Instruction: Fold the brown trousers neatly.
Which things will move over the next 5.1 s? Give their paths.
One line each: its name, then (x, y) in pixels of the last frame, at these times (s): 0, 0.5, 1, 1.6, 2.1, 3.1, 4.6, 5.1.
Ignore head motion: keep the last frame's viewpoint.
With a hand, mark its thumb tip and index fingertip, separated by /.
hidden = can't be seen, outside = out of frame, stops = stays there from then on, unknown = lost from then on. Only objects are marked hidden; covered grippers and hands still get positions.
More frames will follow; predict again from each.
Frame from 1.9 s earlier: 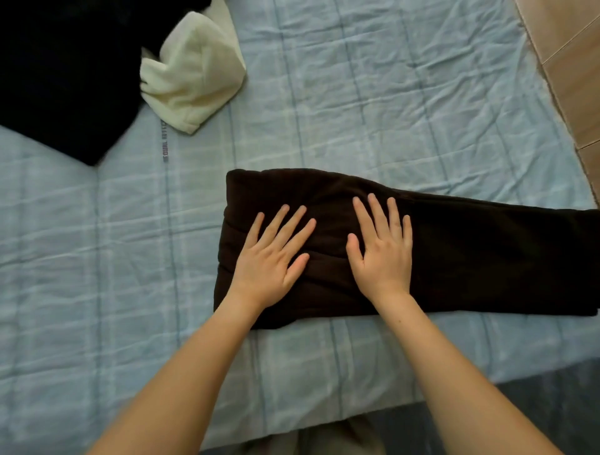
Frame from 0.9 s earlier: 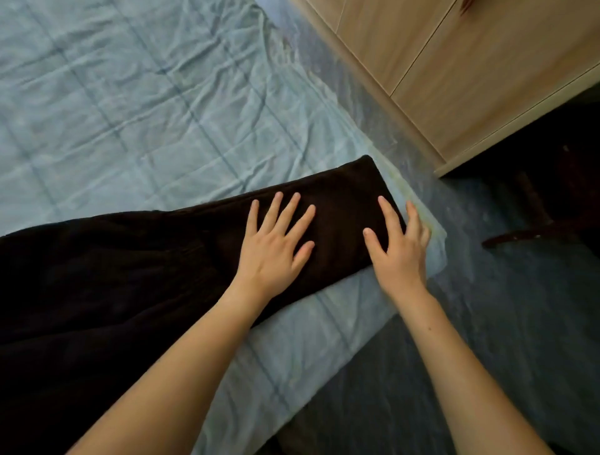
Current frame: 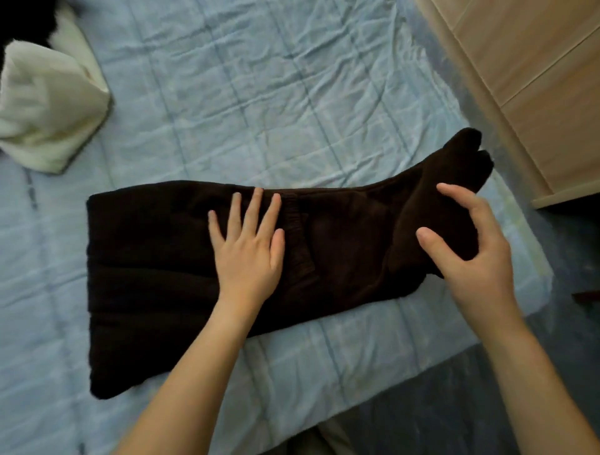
brown trousers: (291, 258) (177, 281) (91, 293) (176, 273) (193, 268) (193, 278) hidden hidden
left hand: (278, 233)/(273, 202) (135, 254)/(124, 213) (129, 268)/(110, 231) (123, 266)/(114, 229) (185, 245)/(172, 203) (206, 236)/(245, 172) unknown
right hand: (419, 232)/(439, 190) (255, 267)/(237, 213) (158, 281)/(112, 230) (148, 284)/(116, 249) (227, 226)/(216, 196) (222, 304)/(300, 298) unknown

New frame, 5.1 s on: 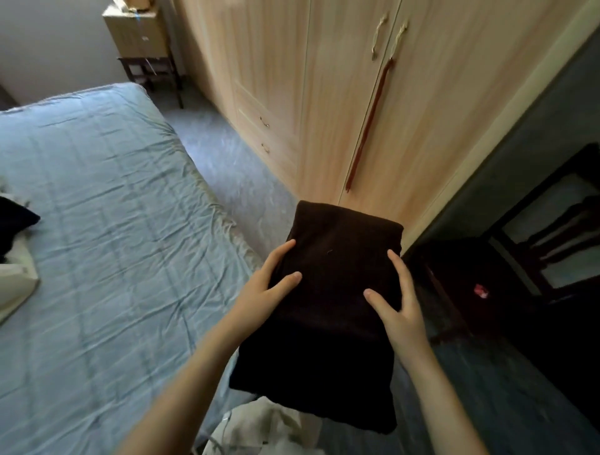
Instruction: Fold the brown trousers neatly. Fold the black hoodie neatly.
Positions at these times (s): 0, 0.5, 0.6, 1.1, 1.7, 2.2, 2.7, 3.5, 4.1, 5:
brown trousers: (326, 314) (338, 175) (338, 160) (296, 122) (201, 74) (159, 44) (117, 53) (122, 113) (129, 124) (129, 124)
left hand: (300, 272)/(296, 239) (314, 146)/(300, 131) (315, 136)/(300, 120) (274, 107)/(255, 95) (175, 48)/(155, 43) (134, 23)/(116, 16) (96, 37)/(79, 35) (111, 101)/(99, 106) (119, 109)/(106, 112) (125, 22)/(120, 29)
right hand: (365, 288)/(390, 250) (360, 148)/(364, 117) (356, 132)/(358, 103) (298, 88)/(290, 65) (198, 43)/(188, 23) (152, 17)/outside (102, 25)/(83, 12) (105, 91)/(87, 90) (114, 105)/(99, 105) (100, 14)/(92, 22)

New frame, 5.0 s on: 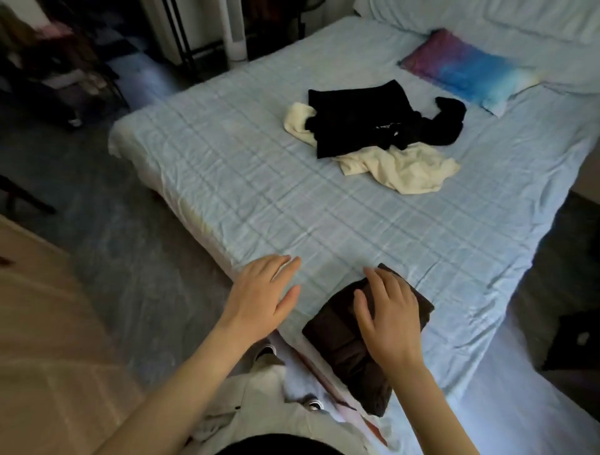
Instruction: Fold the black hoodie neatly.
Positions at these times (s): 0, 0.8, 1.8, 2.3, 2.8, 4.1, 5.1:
left hand: (296, 285)/(295, 263) (4, 191)/(12, 186) (10, 33)/(20, 40) outside outside outside (334, 39)/(344, 40)
right hand: (361, 290)/(367, 273) (86, 184)/(97, 174) (59, 41)/(72, 43) outside outside outside (316, 47)/(321, 48)

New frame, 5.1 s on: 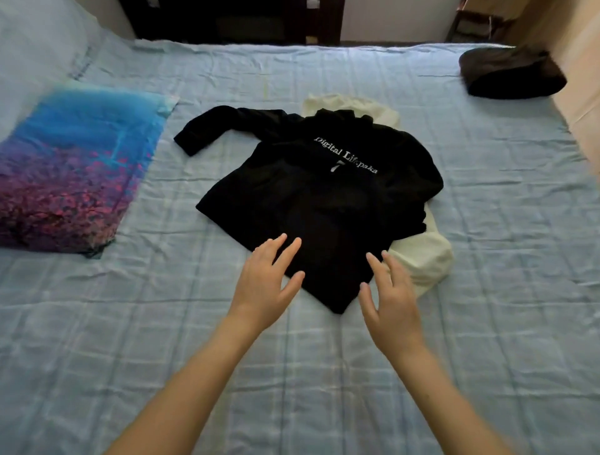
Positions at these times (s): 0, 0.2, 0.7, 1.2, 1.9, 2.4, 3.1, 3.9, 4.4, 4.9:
black hoodie with white lettering: (323, 192) (323, 192) (323, 192) (323, 202) (322, 286) (329, 333) (335, 330) (293, 357) (296, 340) (296, 340)
left hand: (300, 273)/(295, 240) (301, 263)/(298, 240) (296, 272)/(291, 252) (283, 261)/(270, 241) (290, 402)/(269, 366) outside/(287, 447) (223, 371)/(211, 345) outside/(155, 433) (288, 437)/(291, 400) (350, 381)/(352, 352)
right hand: (364, 286)/(372, 258) (329, 278)/(335, 257) (332, 292)/(343, 277) (333, 297)/(344, 274) (368, 439)/(379, 392) outside/(415, 454) (268, 402)/(273, 372) outside/(245, 425) (337, 438)/(341, 406) (394, 395)/(398, 367)

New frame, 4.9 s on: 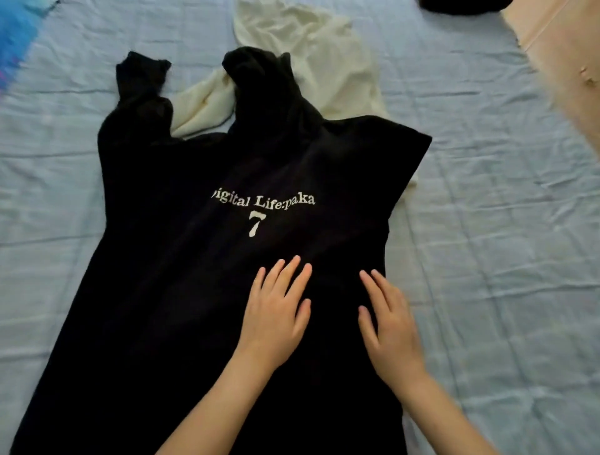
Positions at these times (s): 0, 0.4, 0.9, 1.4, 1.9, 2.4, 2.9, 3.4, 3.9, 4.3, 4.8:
black hoodie with white lettering: (234, 277) (234, 277) (249, 249) (313, 229) (282, 256) (289, 252) (239, 270) (203, 262) (203, 262) (218, 246) (341, 249)
left hand: (307, 298)/(307, 264) (370, 211)/(368, 177) (383, 205)/(361, 184) (414, 196)/(407, 176) (382, 248)/(380, 224) (376, 195)/(366, 178) (243, 220)/(241, 210) (241, 236)/(227, 208) (257, 259)/(252, 229) (294, 217)/(288, 181) (482, 205)/(476, 203)
right hand: (361, 307)/(364, 274) (393, 219)/(402, 197) (369, 218)/(374, 208) (468, 219)/(486, 205) (429, 241)/(422, 241) (396, 221)/(400, 200) (360, 215)/(372, 209) (280, 230)/(281, 206) (332, 221)/(339, 194) (350, 203)/(343, 197) (561, 223)/(557, 223)

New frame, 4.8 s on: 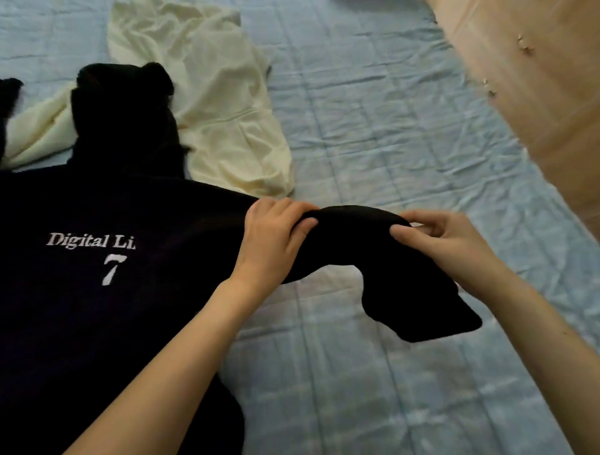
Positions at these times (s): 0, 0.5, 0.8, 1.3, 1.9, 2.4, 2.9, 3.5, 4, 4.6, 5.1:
black hoodie with white lettering: (112, 296) (247, 248) (253, 244) (294, 245) (199, 258) (48, 336) (51, 324) (86, 319) (68, 317) stops
left hand: (310, 216)/(311, 212) (430, 239)/(430, 210) (409, 260)/(404, 236) (407, 262)/(402, 238) (258, 248)/(248, 214) (152, 291)/(145, 265) outside (19, 291)/outside (13, 301)/outside (209, 312)/(219, 279) outside/(151, 437)
right hand: (388, 230)/(381, 231) (480, 209)/(484, 188) (435, 253)/(438, 228) (485, 262)/(508, 245) (422, 229)/(442, 192) (194, 261)/(202, 219) outside (130, 303)/(143, 273) (133, 305)/(148, 275) (233, 337)/(261, 307) (216, 418)/(237, 357)

